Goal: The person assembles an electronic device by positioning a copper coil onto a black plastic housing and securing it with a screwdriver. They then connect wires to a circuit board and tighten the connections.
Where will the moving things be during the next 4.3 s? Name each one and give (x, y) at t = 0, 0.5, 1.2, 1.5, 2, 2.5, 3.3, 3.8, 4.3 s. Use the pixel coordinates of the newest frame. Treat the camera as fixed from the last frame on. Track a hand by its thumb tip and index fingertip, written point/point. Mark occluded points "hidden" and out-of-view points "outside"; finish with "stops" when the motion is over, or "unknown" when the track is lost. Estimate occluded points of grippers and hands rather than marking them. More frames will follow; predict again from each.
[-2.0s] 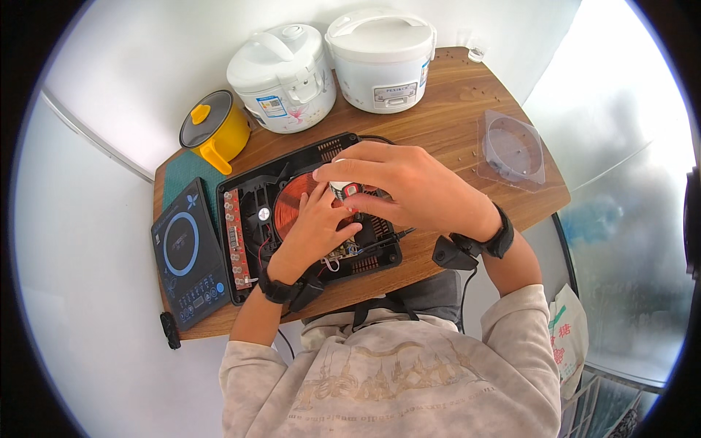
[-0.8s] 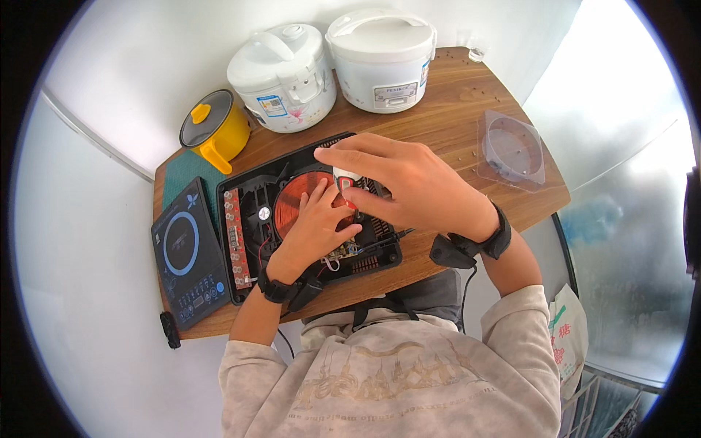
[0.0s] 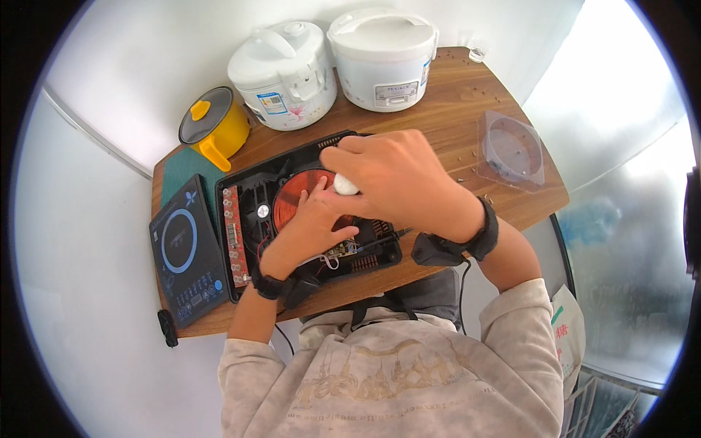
red and white screwdriver: (346, 186) (343, 168) (353, 176) (359, 180) (362, 176) (359, 185) (369, 187) (358, 194) (369, 192)
left hand: (353, 231)/(360, 212) (353, 196)/(345, 157) (357, 198)/(351, 153) (356, 194)/(357, 156) (360, 195)/(360, 164) (356, 199)/(365, 165) (367, 204)/(375, 182) (355, 202)/(367, 187) (357, 212)/(368, 193)
right hand: (328, 192)/(345, 172) (322, 164)/(356, 159) (331, 182)/(347, 154) (333, 181)/(346, 159) (333, 173)/(363, 151) (343, 189)/(360, 169) (351, 178)/(359, 159) (354, 212)/(361, 178) (342, 194)/(377, 164)

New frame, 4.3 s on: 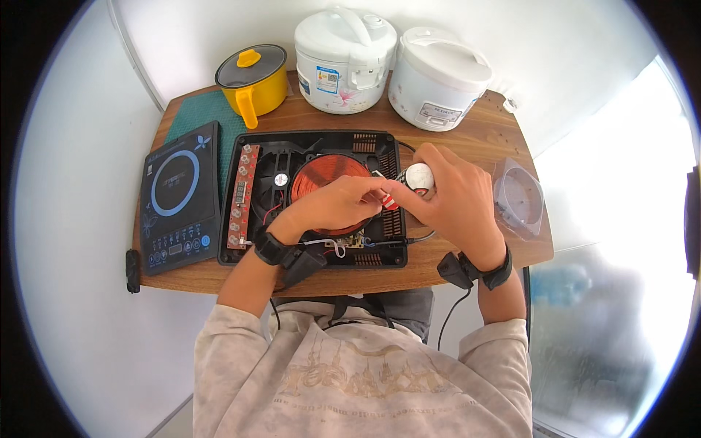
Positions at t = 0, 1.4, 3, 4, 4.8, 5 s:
right hand: (385, 186)/(421, 171) (397, 193)/(394, 151) (390, 190)/(397, 161) (402, 198)/(393, 159) (392, 191)/(409, 160) (396, 198)/(403, 170)

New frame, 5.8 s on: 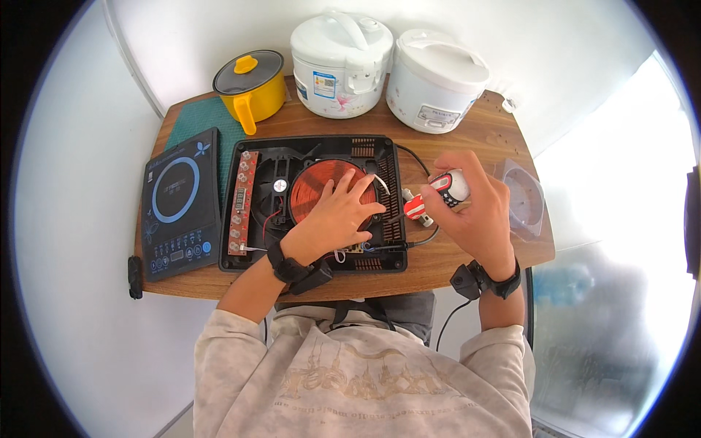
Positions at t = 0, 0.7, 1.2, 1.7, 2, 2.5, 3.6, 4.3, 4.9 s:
red and white screwdriver: (430, 196) (445, 203) (493, 203) (468, 233) (457, 227) stops
left hand: (365, 233)/(379, 210) (369, 218)/(373, 206) (316, 203)/(320, 181) (288, 180)/(286, 161) (291, 177)/(292, 160) (300, 172)/(297, 152) (315, 190)/(295, 160) (318, 188)/(302, 163) (316, 187)/(305, 164)
right hand: (421, 187)/(437, 166) (431, 196)/(446, 175) (495, 204)/(515, 200) (466, 245)/(485, 247) (455, 245)/(470, 239) (455, 238)/(465, 231) (459, 205)/(460, 200) stops

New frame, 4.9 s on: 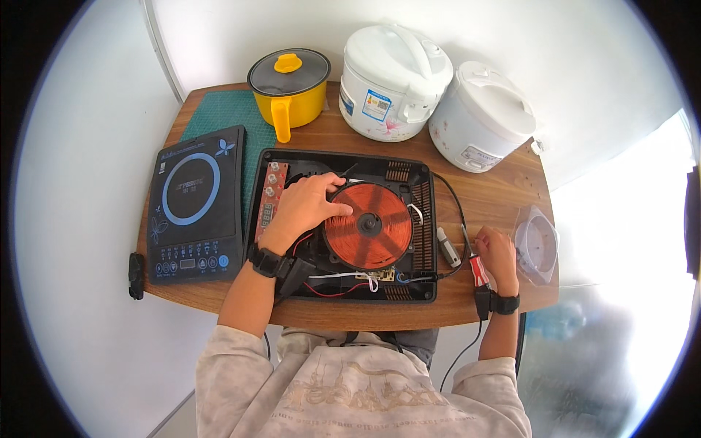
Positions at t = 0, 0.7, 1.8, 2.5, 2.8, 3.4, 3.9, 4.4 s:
black cooker housing with copper coil: (344, 226) (344, 226) (344, 225) (346, 241) (346, 249) (327, 267) (330, 250) (350, 241)
left hand: (350, 211)/(338, 183) (343, 207)/(335, 181) (251, 210)/(249, 190) (248, 255)/(261, 232) (253, 284)/(262, 260) (269, 341)/(269, 315) (293, 353)/(292, 315) (329, 365)/(323, 310)
right hand: (479, 241)/(481, 240) (484, 240)/(486, 239) (431, 290)/(431, 287) (447, 272)/(446, 270) (459, 246)/(456, 246) (430, 219)/(432, 217) (407, 182)/(408, 180) (422, 169)/(421, 167)

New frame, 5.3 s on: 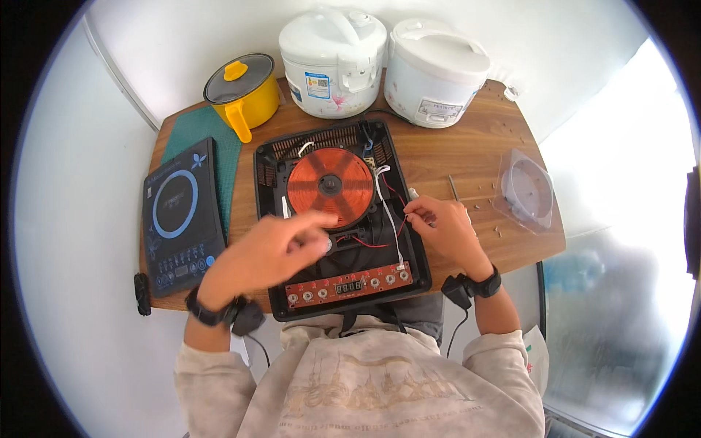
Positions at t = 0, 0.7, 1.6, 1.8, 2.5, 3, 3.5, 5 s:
red and white screwdriver: (460, 205) (460, 205) (460, 205) (460, 205) (460, 205) (460, 205) (460, 205) (466, 225)
left hand: (325, 253)/(335, 223) (329, 235)/(364, 189) (340, 261)/(351, 237) (335, 260)/(348, 242) (322, 262)/(347, 245) (320, 261)/(347, 244) (319, 262)/(346, 244) (357, 235)/(359, 233)
right hand: (412, 214)/(411, 210) (416, 234)/(410, 226) (381, 234)/(381, 229) (379, 231)/(379, 224) (370, 239)/(373, 233) (371, 237)/(368, 233) (373, 236)/(369, 233) (465, 251)/(480, 234)

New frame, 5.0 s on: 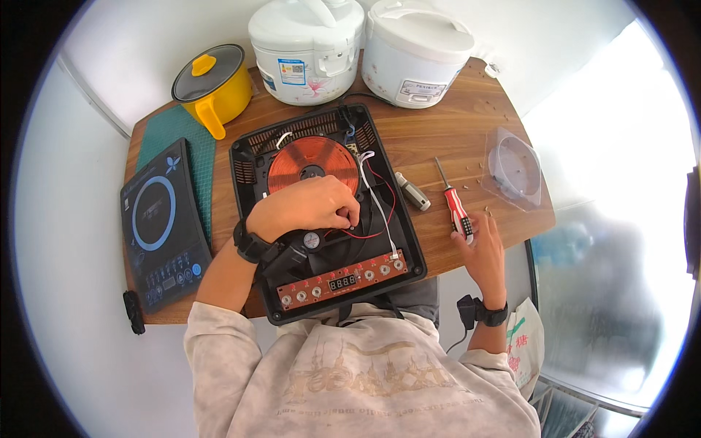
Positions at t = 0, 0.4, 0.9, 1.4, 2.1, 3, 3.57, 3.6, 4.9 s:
red and white screwdriver: (456, 207) (456, 207) (489, 195) (427, 218) (404, 215) (366, 219) (355, 225) (353, 226) (351, 210)
left hand: (346, 227)/(347, 224) (348, 229)/(349, 226) (348, 229)/(350, 226) (350, 227)/(352, 225) (351, 228)/(353, 225) (353, 227)/(354, 221) (352, 224)/(350, 214) (352, 224)/(350, 214) (351, 228)/(357, 191)
right hand: (457, 234)/(471, 216) (453, 232)/(469, 213) (492, 219)/(506, 200) (440, 228)/(457, 198) (409, 223)/(423, 192) (373, 231)/(366, 198) (374, 245)/(355, 205) (371, 246)/(353, 204) (371, 225)/(356, 194)

